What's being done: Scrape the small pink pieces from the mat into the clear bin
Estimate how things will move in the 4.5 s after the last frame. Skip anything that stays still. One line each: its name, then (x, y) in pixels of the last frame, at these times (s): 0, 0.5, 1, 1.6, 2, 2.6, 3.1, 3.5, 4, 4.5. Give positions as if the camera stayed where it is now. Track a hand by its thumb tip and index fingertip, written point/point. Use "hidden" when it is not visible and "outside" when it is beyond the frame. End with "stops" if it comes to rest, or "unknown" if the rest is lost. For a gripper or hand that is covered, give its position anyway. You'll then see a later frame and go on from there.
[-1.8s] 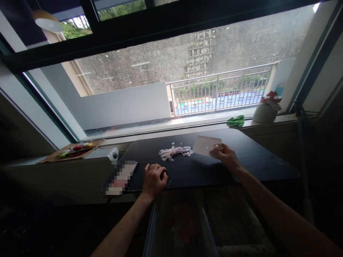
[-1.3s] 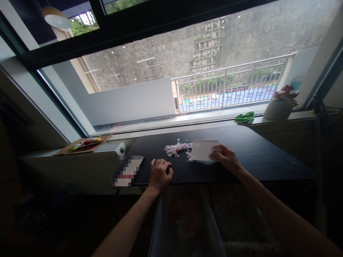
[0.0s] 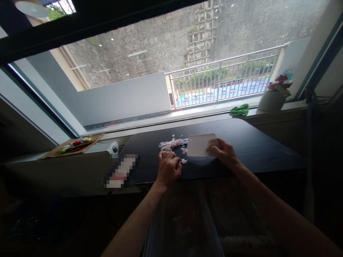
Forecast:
left hand: (179, 162)/(181, 162) (180, 163)/(182, 162) (183, 165)/(183, 166) (181, 163)/(181, 164) (181, 163)/(180, 163) (180, 163)/(179, 163) (175, 155)/(175, 154) (182, 153)/(181, 158) (182, 155)/(183, 159) (177, 163)/(181, 165)

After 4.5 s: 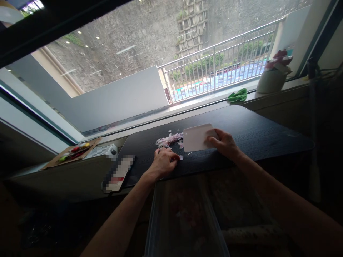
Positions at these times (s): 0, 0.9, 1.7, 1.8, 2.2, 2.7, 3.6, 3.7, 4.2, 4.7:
white plastic scraper: (198, 138) (188, 142) (187, 150) (186, 152) (182, 155) (181, 157) (183, 156) (185, 149) (202, 137) (205, 136)
left hand: (175, 159)/(180, 160) (161, 161)/(165, 161) (163, 163)/(165, 163) (164, 166)/(166, 165) (168, 179)/(165, 176) (168, 179)/(166, 178) (166, 183)/(168, 182) (166, 180)/(168, 178) (170, 160)/(172, 160) (170, 161)/(173, 161)
right hand: (208, 139)/(206, 136) (198, 140)/(197, 138) (195, 147)/(192, 144) (194, 149)/(191, 146) (191, 152)/(189, 150) (189, 154)/(188, 152) (192, 153)/(191, 150) (194, 150)/(192, 147) (212, 135)/(211, 133) (214, 135)/(212, 134)

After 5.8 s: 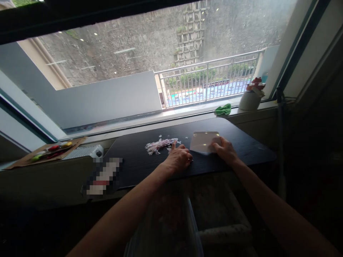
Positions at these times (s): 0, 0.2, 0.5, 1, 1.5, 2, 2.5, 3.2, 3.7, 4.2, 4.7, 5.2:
white plastic scraper: (205, 142) (204, 143) (204, 143) (204, 143) (205, 142) (205, 142) (203, 143) (179, 150) (188, 146) (194, 151) (204, 152) (208, 155)
left hand: (190, 162)/(191, 164) (190, 159)/(189, 163) (189, 160)/(188, 164) (191, 161)/(188, 163) (194, 161)/(189, 160) (191, 159)/(190, 160) (183, 152)/(183, 154) (160, 164)/(163, 164) (159, 165)/(162, 166) (159, 165)/(162, 166) (159, 165)/(162, 165) (160, 165)/(163, 161)
right hand: (213, 144)/(212, 143) (213, 143)/(212, 143) (213, 144)/(212, 144) (213, 144)/(212, 143) (213, 144)/(212, 144) (213, 144)/(212, 143) (212, 144)/(211, 143) (186, 151)/(187, 147) (193, 148)/(197, 145) (197, 152)/(199, 148) (210, 154)/(209, 149) (217, 158)/(214, 154)

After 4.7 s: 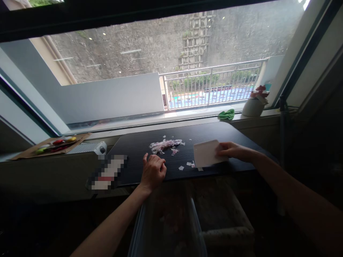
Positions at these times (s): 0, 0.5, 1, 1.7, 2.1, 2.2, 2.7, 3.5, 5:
white plastic scraper: (208, 153) (213, 157) (205, 155) (188, 151) (206, 157) (208, 153) (221, 157) (221, 157) (215, 155)
left hand: (163, 164)/(166, 164) (165, 164)/(167, 160) (191, 176)/(177, 154) (188, 177)/(174, 154) (189, 177)/(176, 155) (192, 179)/(181, 156) (194, 178)/(188, 158) (196, 174)/(186, 154) (153, 161)/(152, 155)
right hand: (215, 156)/(213, 151) (222, 160)/(218, 156) (213, 157)/(210, 152) (196, 154)/(195, 149) (214, 158)/(211, 154) (217, 156)/(215, 152) (230, 161)/(229, 156) (231, 162)/(229, 156) (224, 157)/(223, 154)

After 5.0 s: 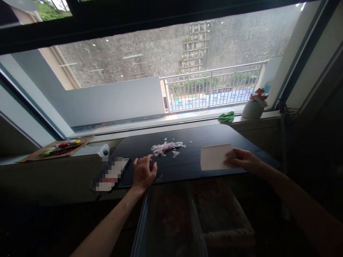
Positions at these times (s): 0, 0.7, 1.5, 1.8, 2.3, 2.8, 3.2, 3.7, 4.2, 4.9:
white plastic scraper: (216, 157) (193, 147) (191, 149) (189, 149) (185, 151) (182, 158) (182, 160) (181, 162) (193, 146) (191, 150)
right hand: (224, 159)/(224, 156) (199, 150)/(200, 149) (198, 151)/(199, 151) (196, 152)/(197, 151) (191, 153)/(192, 151) (189, 158)/(188, 155) (188, 160)/(187, 157) (188, 162)/(186, 159) (198, 148)/(199, 147) (197, 153)/(197, 152)

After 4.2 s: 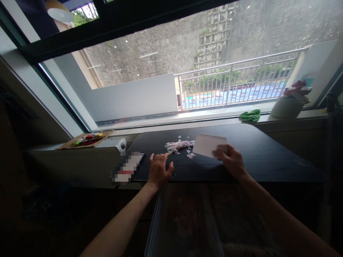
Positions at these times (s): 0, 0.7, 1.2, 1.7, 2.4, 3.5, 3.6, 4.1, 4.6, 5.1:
white plastic scraper: (210, 146) (207, 150) (207, 150) (206, 150) (210, 148) (211, 150) (213, 150) (211, 148) (200, 156) (196, 160)
left hand: (171, 162)/(171, 155) (171, 162)/(170, 155) (171, 162)/(171, 155) (186, 170)/(189, 162) (182, 167)/(181, 161) (182, 167)/(182, 162) (182, 167)/(182, 162) (182, 168)/(182, 162) (173, 161)/(176, 159) (172, 160)/(175, 159)
right hand: (215, 149)/(217, 148) (214, 153)/(214, 153) (214, 153)/(214, 153) (214, 153)/(215, 154) (216, 152)/(217, 152) (220, 153)/(220, 153) (221, 152)/(221, 151) (219, 151)/(219, 152) (208, 156)/(209, 157) (205, 160)/(205, 159)

